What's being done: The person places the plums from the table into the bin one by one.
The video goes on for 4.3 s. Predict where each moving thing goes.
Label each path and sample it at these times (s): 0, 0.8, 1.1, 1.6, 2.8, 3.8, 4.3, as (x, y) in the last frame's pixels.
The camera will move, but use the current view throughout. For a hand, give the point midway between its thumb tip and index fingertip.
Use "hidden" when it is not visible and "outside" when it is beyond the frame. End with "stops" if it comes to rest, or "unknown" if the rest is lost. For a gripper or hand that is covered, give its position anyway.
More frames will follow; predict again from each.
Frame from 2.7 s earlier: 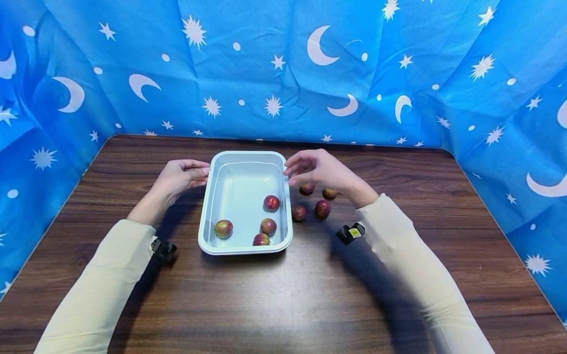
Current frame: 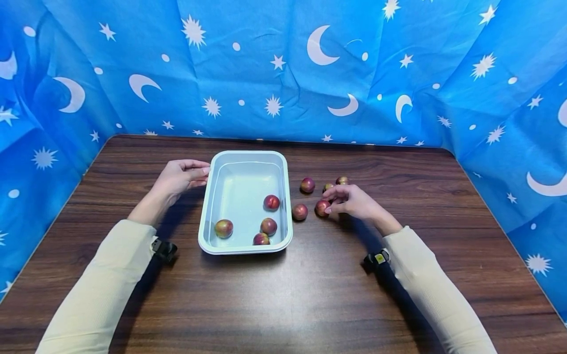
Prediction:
red plum: (322, 208) (322, 209) (323, 208) (325, 202) (314, 177) (286, 179) (277, 189)
right hand: (322, 204) (322, 205) (323, 204) (325, 198) (313, 171) (285, 173) (276, 183)

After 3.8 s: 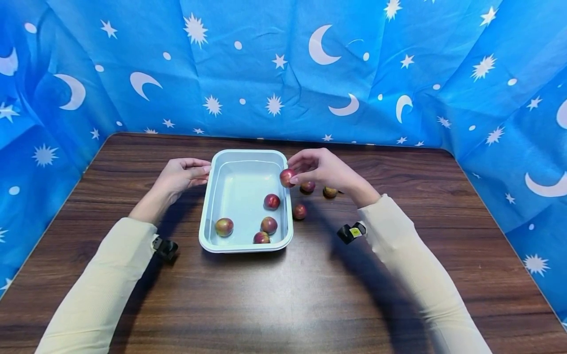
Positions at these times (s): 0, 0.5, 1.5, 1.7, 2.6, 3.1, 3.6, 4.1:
red plum: (288, 178) (278, 187) (275, 205) stops
right hand: (286, 172) (277, 182) (283, 182) (287, 181) (301, 192) (301, 201) (300, 204) (299, 206)

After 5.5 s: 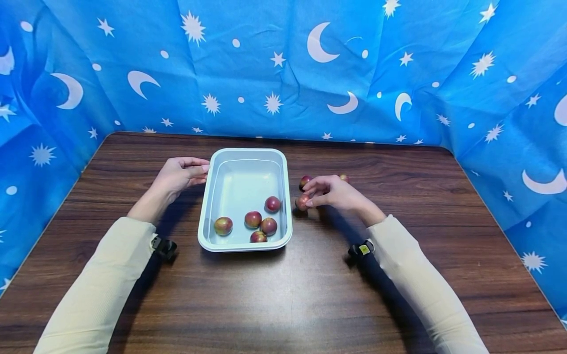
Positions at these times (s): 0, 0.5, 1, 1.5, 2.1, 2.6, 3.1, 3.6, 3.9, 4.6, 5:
red and yellow plum: (303, 203) (305, 192) (303, 182) (294, 175) (279, 181) (269, 190) (258, 224) stops
right hand: (303, 197) (304, 187) (303, 175) (295, 170) (280, 174) (267, 183) (269, 182) (281, 177) (292, 173) (326, 166) (343, 169)

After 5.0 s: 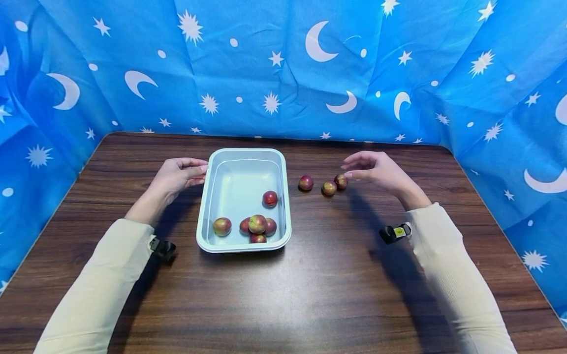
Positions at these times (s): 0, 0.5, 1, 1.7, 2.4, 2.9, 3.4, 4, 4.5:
dark red and yellow plum: (340, 182) (340, 182) (340, 182) (341, 182) (342, 181) (342, 181) (343, 180) (345, 173) (341, 166)

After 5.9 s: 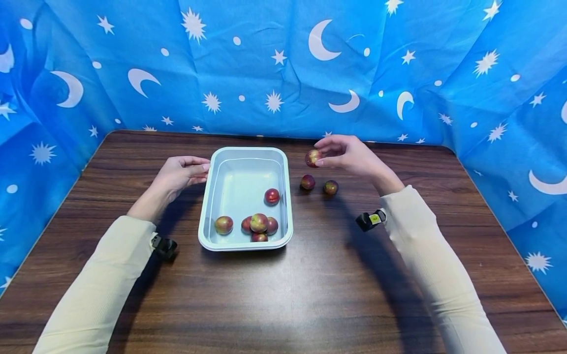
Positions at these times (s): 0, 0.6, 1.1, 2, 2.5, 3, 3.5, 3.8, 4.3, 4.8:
dark red and yellow plum: (313, 158) (298, 161) (280, 174) (272, 183) stops
right hand: (313, 154) (295, 159) (280, 170) (278, 176) (284, 173) (292, 168) (306, 166) (317, 164) (328, 167) (332, 174)

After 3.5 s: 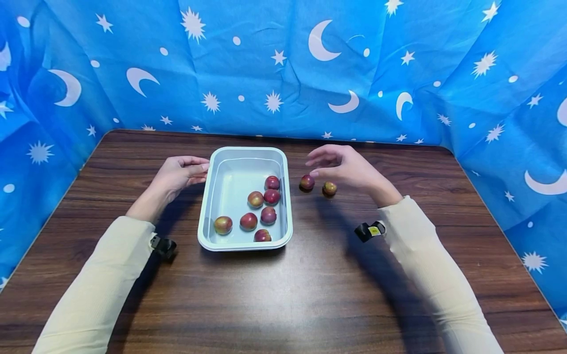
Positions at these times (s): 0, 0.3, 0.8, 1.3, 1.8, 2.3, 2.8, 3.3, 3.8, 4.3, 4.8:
small yellowish plum: (330, 189) (330, 189) (330, 189) (330, 189) (330, 188) (330, 188) (330, 185) (328, 175) (317, 165) (300, 162) (281, 172)
right hand: (306, 166) (316, 164) (328, 168) (332, 175) (330, 181) (329, 182) (329, 180) (327, 169) (316, 159) (300, 156) (280, 165)

